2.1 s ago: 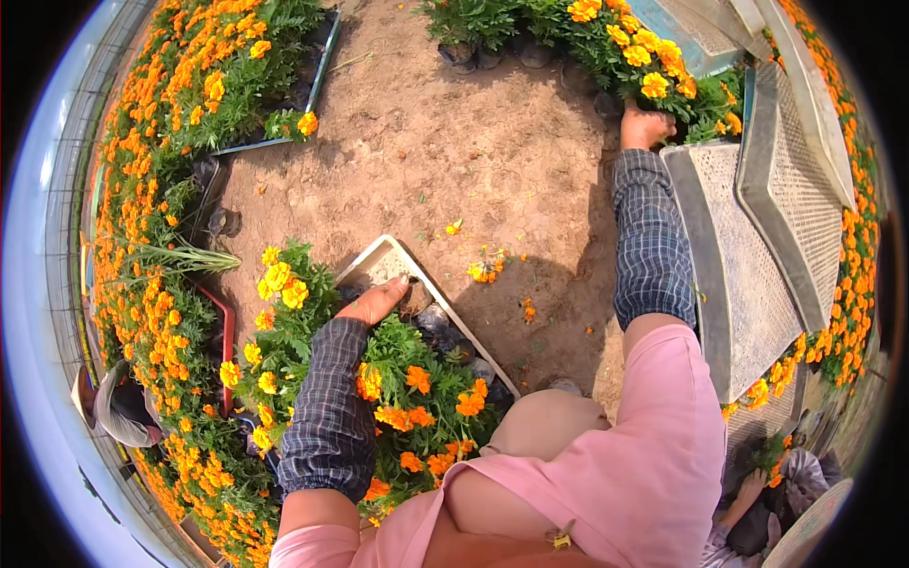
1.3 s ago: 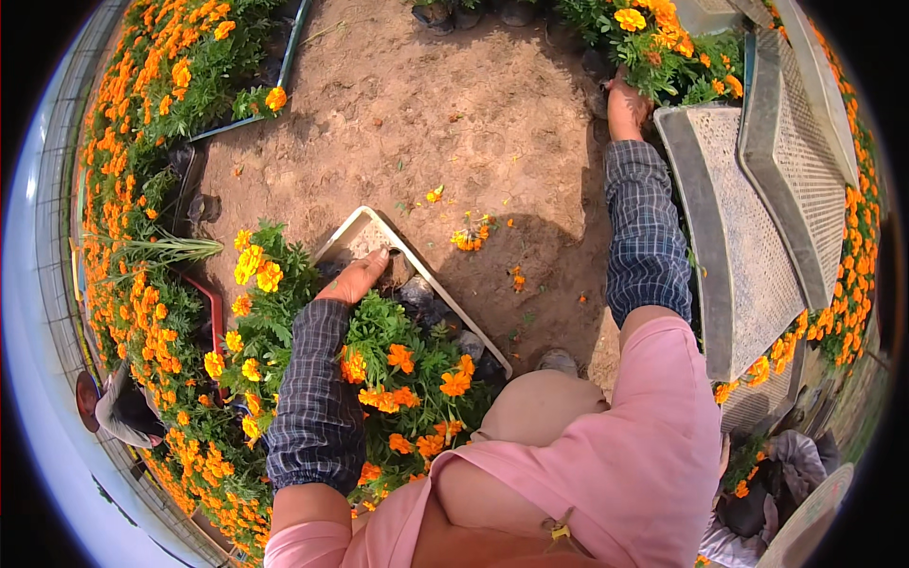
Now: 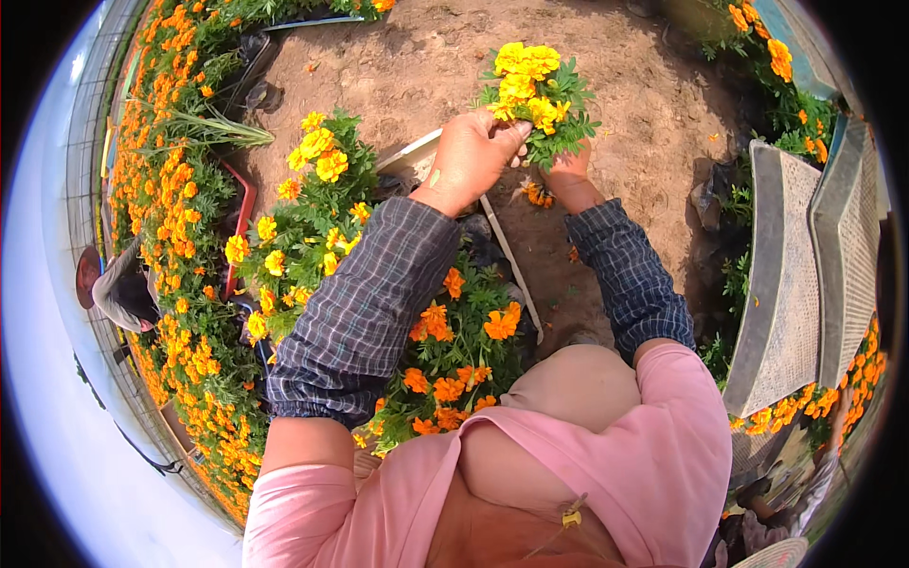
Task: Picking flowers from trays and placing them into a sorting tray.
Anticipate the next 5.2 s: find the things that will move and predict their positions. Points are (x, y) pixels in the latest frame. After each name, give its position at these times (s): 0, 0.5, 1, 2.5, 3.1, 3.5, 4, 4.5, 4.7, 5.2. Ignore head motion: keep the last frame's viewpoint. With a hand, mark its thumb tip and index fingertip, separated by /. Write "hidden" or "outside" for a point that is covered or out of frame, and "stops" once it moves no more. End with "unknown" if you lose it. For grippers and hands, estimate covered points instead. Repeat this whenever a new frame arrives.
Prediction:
yellow marigold plant in black pot: (537, 102) (394, 168) (418, 213) hidden hidden hidden hidden hidden hidden hidden
small marigold plant in black pot: hidden hidden hidden (417, 86) (384, 164) (400, 145) hidden hidden hidden hidden
white tray filled with marigolds: (405, 284) (405, 284) (417, 273) (383, 285) (383, 285) (393, 302) (393, 279) (427, 264) (416, 260) (411, 253)
left hand: (530, 128)/(520, 139) outside (436, 144)/(441, 144) (454, 179)/(444, 161) (480, 200)/(469, 180) (368, 221)/(387, 209) (256, 352)/(266, 349) (316, 314)/(328, 314) (337, 274)/(345, 277) (369, 278)/(370, 272)
right hand: (539, 123)/(535, 111) (419, 111)/(411, 103) (494, 195)/(488, 174) (428, 120)/(423, 111) (416, 183)/(421, 167) (419, 181)/(412, 160) (476, 152)/(464, 134) (505, 132)/(509, 127) (550, 131)/(531, 106) (469, 184)/(462, 159)

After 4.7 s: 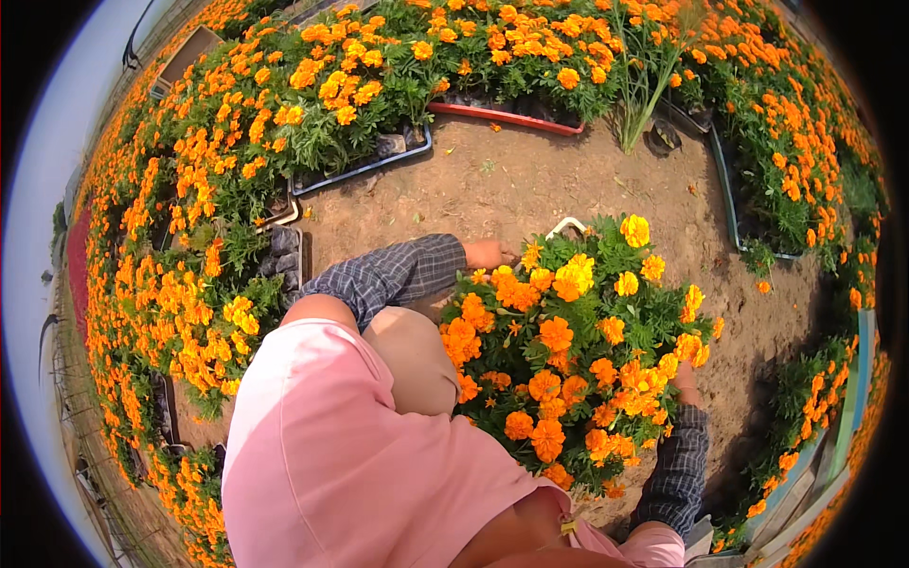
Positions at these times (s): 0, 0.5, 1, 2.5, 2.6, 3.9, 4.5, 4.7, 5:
white tray filled with marigolds: (571, 348) (574, 340) (517, 285) (493, 236) stops
left hand: (515, 261)/(509, 267) (508, 287)/(508, 281) (447, 212)/(449, 208) (525, 185)/(529, 164) (527, 185)/(535, 162) (525, 177)/(520, 166) (545, 176)/(525, 169) (545, 198)/(523, 176) (541, 199)/(525, 185)
right hand: (663, 383)/(673, 360) (617, 347)/(631, 331) (585, 283)/(598, 274) (698, 407)/(705, 418) stops

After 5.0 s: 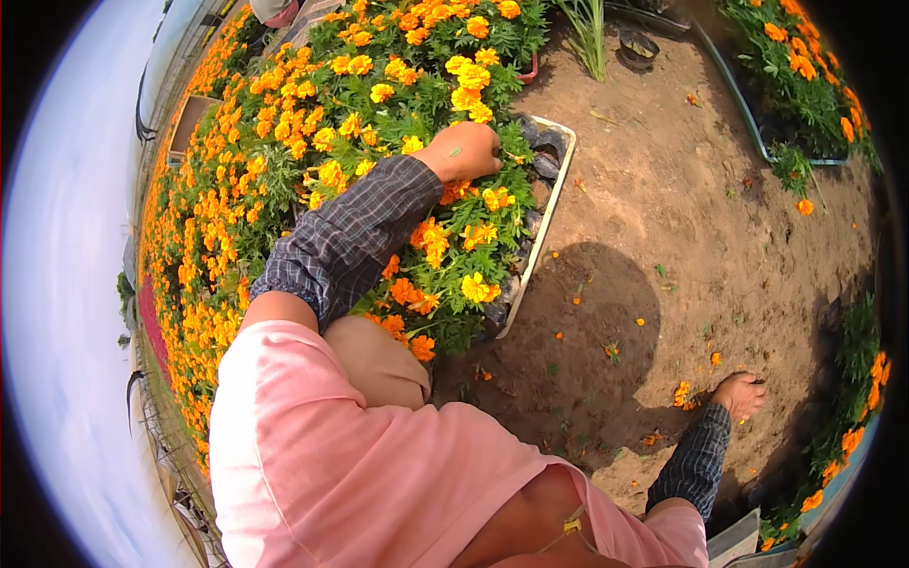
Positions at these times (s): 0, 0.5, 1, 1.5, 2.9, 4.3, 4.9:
left hand: (499, 167)/(482, 157) (492, 134)/(498, 137) (405, 87)/(400, 89) (382, 103)/(377, 110) (410, 114)/(409, 111) (496, 137)/(495, 125) (620, 151)/(621, 146)

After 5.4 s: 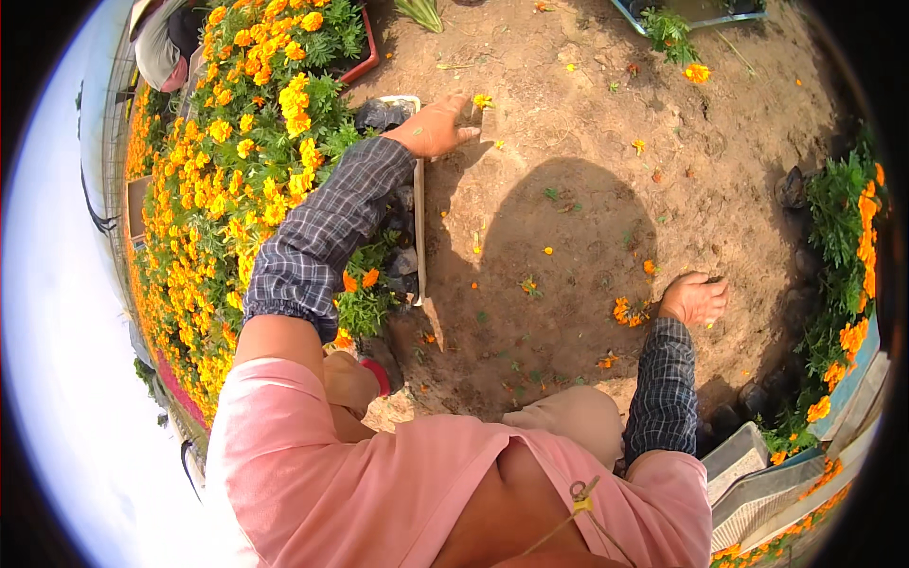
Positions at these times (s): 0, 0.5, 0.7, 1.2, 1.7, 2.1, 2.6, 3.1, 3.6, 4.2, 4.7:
gray perforated tray: (736, 457) (736, 457) (736, 457) (736, 457) (736, 457) (736, 457) (683, 482) (667, 536) (744, 333) (595, 256) (595, 256)
left hand: (476, 128)/(468, 98) (490, 258)/(485, 260) (474, 262)/(463, 259) (479, 247)/(462, 217) (482, 236)/(464, 205) (476, 219)/(471, 193) (482, 229)/(468, 195) (485, 234)/(468, 203) (480, 234)/(463, 202) (473, 227)/(457, 194) (472, 215)/(461, 185)
right hand: (707, 274)/(729, 280) (702, 271)/(723, 277) (702, 271)/(722, 277) (675, 293)/(700, 286) (618, 384)/(637, 375) (640, 515)/(647, 507) (619, 531)/(626, 517) outside (556, 538)/(607, 528) (538, 448)/(549, 445) (634, 528)/(640, 515)

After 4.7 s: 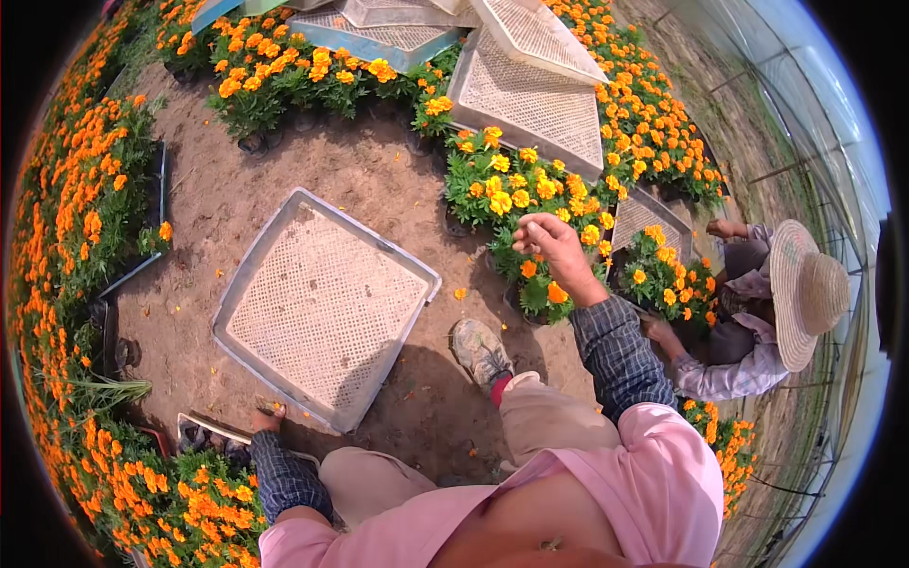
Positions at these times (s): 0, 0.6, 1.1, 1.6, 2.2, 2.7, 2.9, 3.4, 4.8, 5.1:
beige-gray perforated tray: (528, 106) (537, 109) (587, 99) hidden hidden hidden hidden (615, 25) stops
blue-rimmed perforated tray: hidden hidden hidden (293, 188) (335, 304) (334, 306) (354, 257) outside (563, 11) (563, 11)
right hand: (538, 226)/(527, 224) (533, 137)/(531, 153) (629, 106)/(622, 98) (380, 315)/(377, 305) (421, 363)/(407, 349) (408, 352)/(405, 350) (432, 300)/(410, 294) (460, 139)/(462, 122) (475, 59)/(471, 72) (419, 76)/(416, 82)

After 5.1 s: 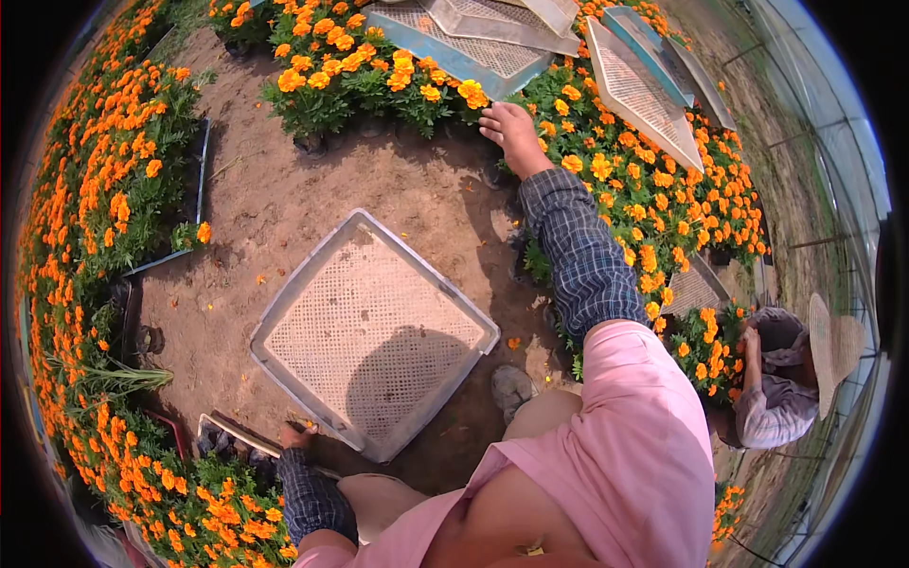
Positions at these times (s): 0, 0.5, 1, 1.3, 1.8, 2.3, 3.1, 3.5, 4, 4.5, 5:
gray perforated tray: (374, 335) (368, 337) (349, 7) hidden hidden hidden hidden hidden hidden hidden hidden
blue-rimmed perforated tray: (462, 50) (462, 50) (461, 50) (461, 51) (443, 5) (293, 219) (364, 321) stops
left hand: (315, 429)/(293, 427) (317, 430)/(295, 429) (319, 424)/(296, 425) (318, 427)/(293, 427) (317, 431)/(292, 430) (318, 423)/(292, 423) (296, 417)/(278, 414) (290, 418)/(271, 418) stops
right hand: (494, 106)/(488, 109) (433, 312)/(446, 309) outside/(453, 6) (525, 68)/(531, 78) (556, 4)/outside (412, 355)/(407, 345) (579, 377)/(579, 378) (619, 352)/(618, 345) (605, 338)/(607, 335) (585, 327)/(589, 329) (576, 421)/(587, 403)

